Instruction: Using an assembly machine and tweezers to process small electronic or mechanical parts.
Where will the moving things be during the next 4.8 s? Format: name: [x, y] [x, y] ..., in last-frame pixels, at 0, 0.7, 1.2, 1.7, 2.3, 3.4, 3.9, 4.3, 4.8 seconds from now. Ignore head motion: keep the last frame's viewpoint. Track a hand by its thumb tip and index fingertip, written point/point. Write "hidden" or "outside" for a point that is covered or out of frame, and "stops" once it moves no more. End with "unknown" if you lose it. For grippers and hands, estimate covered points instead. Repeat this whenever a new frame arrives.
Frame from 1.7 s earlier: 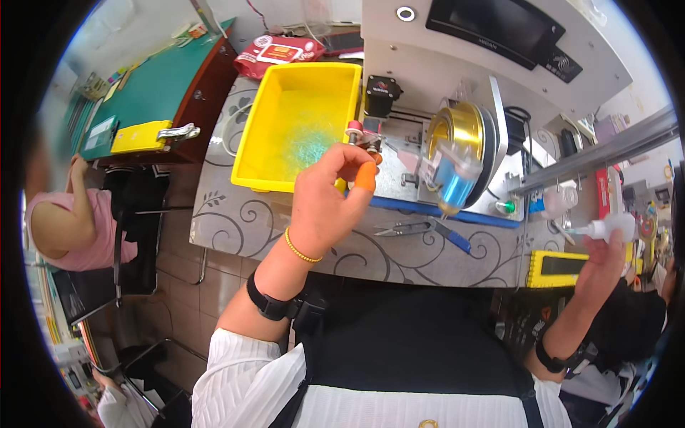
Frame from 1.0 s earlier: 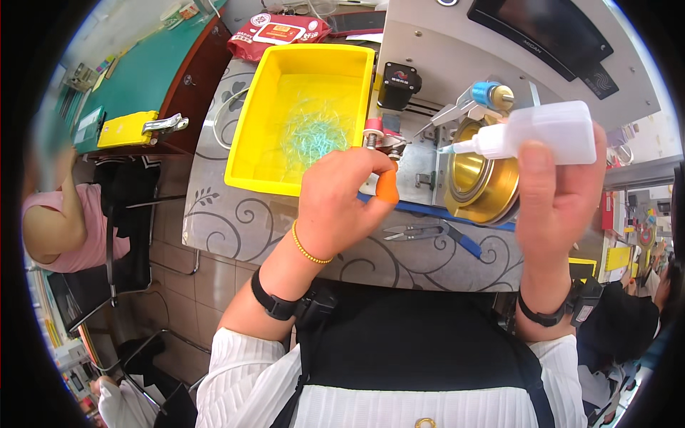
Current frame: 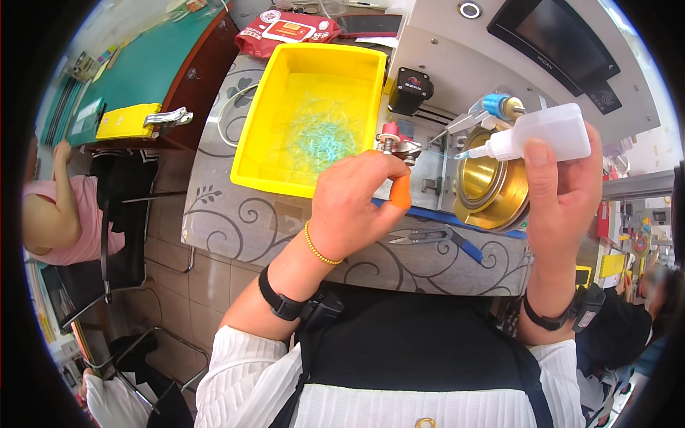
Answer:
translucent white glue bottle with needle tip: [541, 135] [539, 138] [627, 249] [591, 215] stops
small metal thread snips: [418, 236] [418, 236] [418, 236] [418, 236] [428, 249] [439, 156] [438, 154] [410, 203] [452, 241]
left hand: [400, 180]/[400, 176] [394, 182]/[398, 176] [362, 174]/[361, 171] [376, 178]/[377, 173] [431, 143]/[431, 136] unknown
right hand: [532, 142]/[553, 113] [531, 151]/[553, 120] [631, 248]/[636, 244] [489, 273]/[494, 258] [435, 253]/[442, 244] [451, 177]/[463, 177] [448, 176]/[461, 178] [422, 225]/[433, 209] [445, 162]/[450, 154]

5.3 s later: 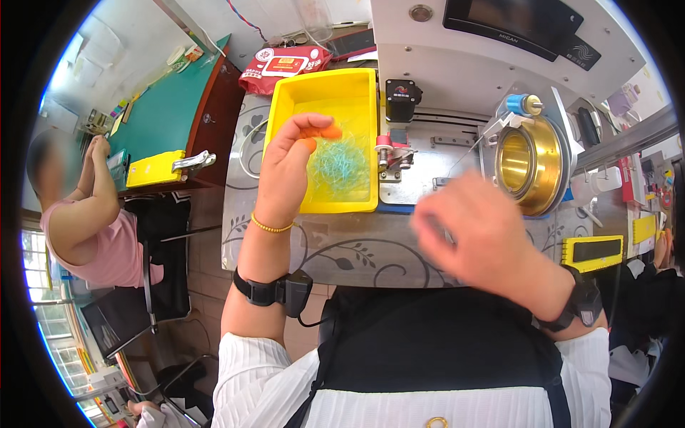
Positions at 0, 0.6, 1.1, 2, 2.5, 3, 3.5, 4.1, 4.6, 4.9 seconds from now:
left hand: [311, 142]/[327, 124] [304, 120]/[326, 100] [338, 146]/[329, 110] [574, 251]/[583, 208] [553, 193]/[546, 197] [540, 210]/[534, 228] [548, 241]/[544, 237] [576, 279]/[598, 259] [571, 278]/[592, 269] [569, 282]/[593, 267]
right hand: [427, 221]/[435, 212] [436, 213]/[446, 194] [447, 159]/[445, 151] [586, 197]/[583, 191] [595, 175]/[590, 173] [612, 168]/[608, 164] [630, 173]/[626, 168] [619, 315]/[621, 317] [575, 268]/[577, 274] [578, 278]/[582, 277]

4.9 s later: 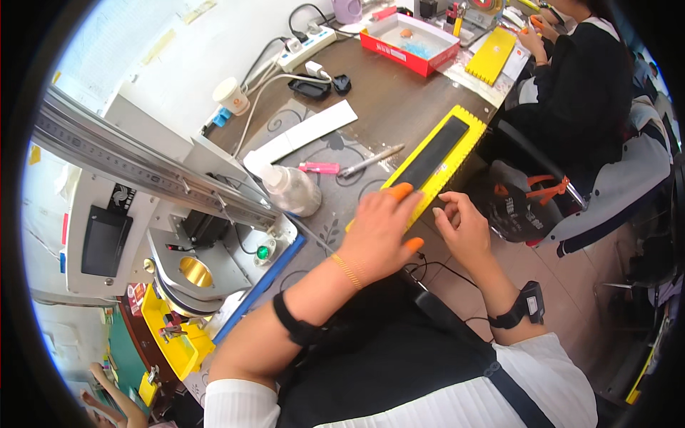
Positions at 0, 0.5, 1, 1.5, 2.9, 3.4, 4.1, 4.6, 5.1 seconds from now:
left hand: [414, 240]/[421, 198] [384, 264]/[385, 218] [380, 258]/[380, 214] [266, 214]/[309, 195] [283, 268]/[302, 275] [278, 290]/[294, 301] [205, 262]/[210, 243] [210, 297]/[209, 291] [195, 338]/[199, 333]
right hand: [436, 212]/[441, 205] [422, 225]/[426, 218] [467, 223]/[472, 222] [286, 168]/[289, 165] [251, 183]/[256, 178] [263, 214]/[267, 218] [228, 228]/[223, 227] [249, 238]/[260, 243] [178, 324]/[179, 320]

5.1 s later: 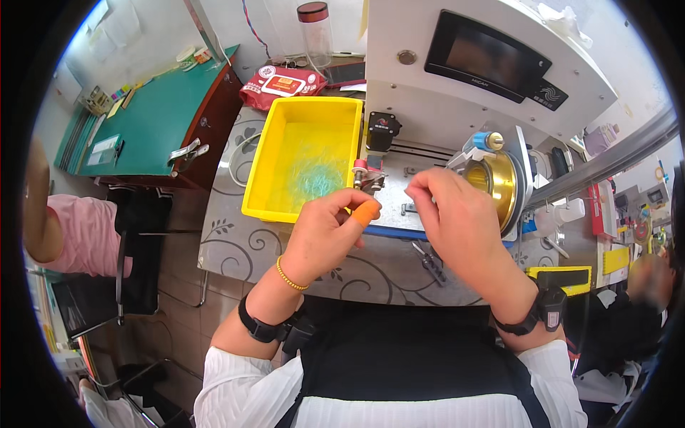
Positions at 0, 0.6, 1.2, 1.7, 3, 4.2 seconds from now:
left hand: [376, 211]/[376, 209] [414, 184]/[436, 183] [427, 180]/[434, 178] [436, 201]/[445, 202] [361, 186]/[375, 191] [366, 161]/[365, 167]
right hand: [414, 192]/[423, 191] [468, 134]/[477, 131] [427, 172]/[429, 165] [457, 211]/[460, 199] [421, 233]/[421, 211] [440, 279]/[453, 278]

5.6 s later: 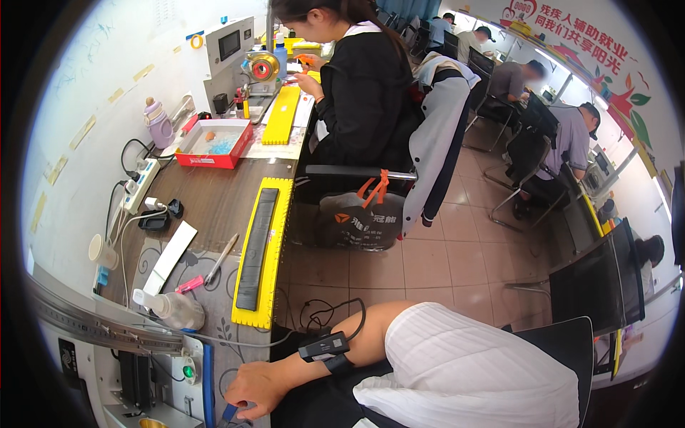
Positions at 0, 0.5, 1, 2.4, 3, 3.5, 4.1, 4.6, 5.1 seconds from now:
translucent white glue bottle with needle tip: [149, 301] [149, 301] [149, 301] [138, 307] outside hidden outside hidden [113, 419]
left hand: outside/[165, 423] [164, 422]/[165, 415] [161, 416]/[162, 407] outside outside outside stops
right hand: [247, 416]/[249, 404] [248, 415]/[249, 402] [249, 416]/[249, 403] [145, 325]/[148, 306] unknown

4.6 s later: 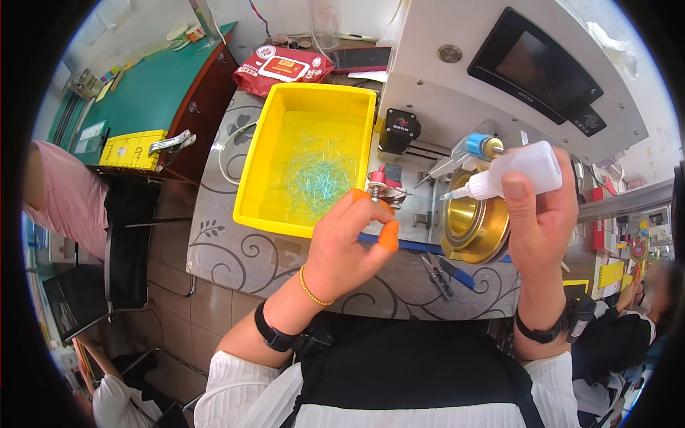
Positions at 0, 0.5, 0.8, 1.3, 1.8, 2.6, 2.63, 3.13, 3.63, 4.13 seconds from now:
translucent white glue bottle with needle tip: [517, 173] [596, 229] [628, 261] [581, 234] stops
small metal thread snips: [437, 277] [437, 277] [437, 277] [437, 277] [432, 263] [438, 265] [436, 263] [428, 200] [426, 202] hidden
left hand: [389, 225]/[385, 219] [373, 221]/[370, 217] [340, 206]/[338, 205] [320, 181]/[317, 178] [374, 217]/[374, 214] [426, 181]/[427, 176] [424, 177]/[425, 172] [422, 167]/[419, 163] [426, 168]/[423, 164] [323, 157]/[324, 140]
right hand: [506, 178]/[519, 153] [598, 239]/[600, 211] [629, 253]/[629, 253] [546, 270]/[554, 246] [429, 273]/[437, 263] [435, 279]/[445, 253] [433, 273]/[447, 247] [430, 221]/[449, 220] [429, 217]/[445, 217] [413, 257]/[425, 244]

